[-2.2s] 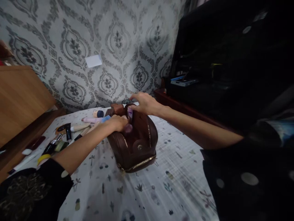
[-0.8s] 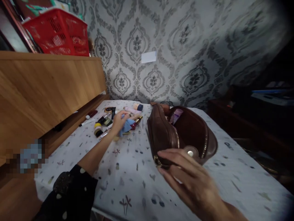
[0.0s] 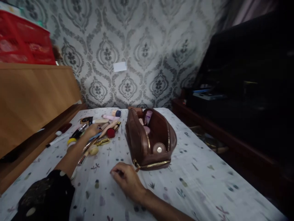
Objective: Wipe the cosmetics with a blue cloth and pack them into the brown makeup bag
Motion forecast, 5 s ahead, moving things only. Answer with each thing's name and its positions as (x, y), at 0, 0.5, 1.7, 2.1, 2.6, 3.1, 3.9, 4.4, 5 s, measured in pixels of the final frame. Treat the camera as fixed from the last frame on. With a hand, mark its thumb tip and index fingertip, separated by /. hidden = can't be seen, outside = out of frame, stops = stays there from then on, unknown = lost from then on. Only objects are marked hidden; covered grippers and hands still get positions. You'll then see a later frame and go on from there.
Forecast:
blue cloth: (95, 136) (95, 133) (102, 155) (105, 155) (101, 149) (115, 141) (125, 164) (110, 160) (110, 163)
foundation bottle with black cap: hidden hidden (112, 157) (113, 158) (112, 156) (115, 162) (118, 150) (120, 159) (120, 160)
left hand: (102, 130)/(102, 127) (98, 130)/(99, 124) (103, 143)/(105, 146) (110, 150)/(111, 149) (100, 145)/(105, 142) (110, 154)/(117, 145) (117, 174)/(127, 169) (108, 158)/(116, 152) (109, 159)/(117, 156)
right hand: (113, 173)/(110, 177) (116, 168)/(113, 163) (111, 163)/(113, 158) (108, 163)/(112, 162) (108, 160)/(111, 152) (113, 154)/(112, 157) (120, 147)/(117, 153) stops

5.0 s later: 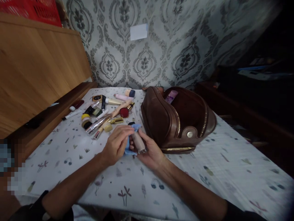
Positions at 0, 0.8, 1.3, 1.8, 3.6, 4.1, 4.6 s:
blue cloth: (130, 142) (124, 148) (120, 153) (122, 153) (114, 148) (131, 140) (152, 130)
foundation bottle with black cap: (138, 141) (138, 137) (136, 140) (133, 144) (135, 135) (140, 136) (180, 102)
left hand: (128, 138)/(137, 135) (126, 133)/(130, 133) (127, 128)/(126, 137) (128, 128)/(126, 137) (123, 127)/(125, 129) unknown

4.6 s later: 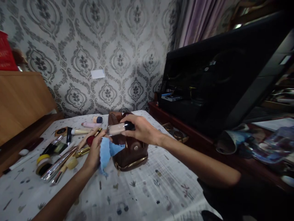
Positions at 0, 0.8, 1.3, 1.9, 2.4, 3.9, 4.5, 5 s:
blue cloth: (108, 153) (114, 164) (114, 164) (115, 165) (115, 165) hidden hidden (119, 137)
left hand: (113, 135)/(115, 133) (115, 142)/(119, 135) stops
right hand: (122, 133)/(119, 125) (129, 124)/(128, 124) (127, 122)/(128, 123) (127, 120)/(128, 120) (127, 120)/(128, 120) (127, 119)/(127, 121) (128, 119)/(128, 120) (129, 119)/(129, 119)

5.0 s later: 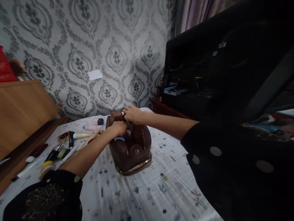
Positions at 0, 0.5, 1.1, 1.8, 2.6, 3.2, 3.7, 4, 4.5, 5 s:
blue cloth: (119, 139) (119, 139) (99, 152) (93, 189) (89, 195) (94, 190) (90, 182) (80, 140) (83, 135) (83, 139)
cream tube with white cap: (82, 135) (82, 135) (82, 135) (82, 135) (82, 135) (82, 135) (82, 135) (83, 134) (84, 132) (86, 130)
left hand: (129, 133)/(126, 129) (126, 133)/(126, 131) (102, 130)/(100, 139) (97, 166)/(96, 173) (100, 165)/(100, 171) (99, 167)/(100, 169) (91, 157)/(94, 157) (79, 132)/(81, 130) (81, 139)/(82, 134) (80, 140)/(79, 135)
right hand: (128, 120)/(129, 119) (128, 121)/(128, 122) (128, 116)/(130, 117) (103, 149)/(101, 150) (90, 191)/(85, 194) (93, 180)/(92, 184) (94, 182)/(92, 185) (91, 186)/(86, 184) (92, 188)/(86, 185) (91, 185)/(86, 186)

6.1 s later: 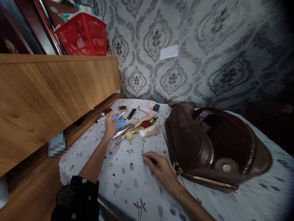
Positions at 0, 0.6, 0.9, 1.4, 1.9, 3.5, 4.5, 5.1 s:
blue cloth: (120, 123) (114, 124) (111, 124) (102, 121) hidden (130, 123) (124, 142) (126, 122)
square gold and black compact: (123, 108) (123, 108) (123, 108) (123, 108) (123, 108) (136, 115) (143, 154) (144, 154)
small jar with yellow lid: (112, 124) (112, 124) (111, 124) (107, 123) hidden (106, 125) stops
right hand: (144, 157)/(140, 157) (144, 158)/(141, 158) (144, 157)/(141, 158) (144, 157)/(141, 158) (144, 157)/(141, 158) (146, 155)/(142, 153) (146, 153)/(149, 154) (146, 153)/(149, 154)

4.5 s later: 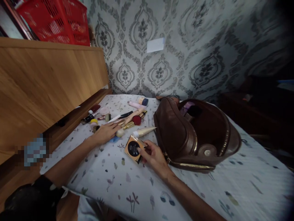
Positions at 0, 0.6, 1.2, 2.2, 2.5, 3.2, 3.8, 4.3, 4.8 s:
blue cloth: (115, 139) (116, 119) (114, 133) (114, 133) hidden hidden (121, 139) (135, 138) (129, 135)
cream tube with white cap: (144, 131) (144, 131) (144, 131) (144, 131) (140, 129) (132, 125) (128, 129) stops
left hand: (115, 132)/(121, 129) (117, 112)/(121, 112) (119, 134)/(119, 127) (124, 140)/(129, 136) unknown
right hand: (136, 148)/(140, 148) (137, 148)/(140, 148) (137, 148)/(140, 149) (136, 150)/(140, 150) (136, 152)/(141, 152) (137, 151)/(141, 151) (138, 156)/(143, 157) (135, 152)/(139, 155) (139, 146)/(141, 149)

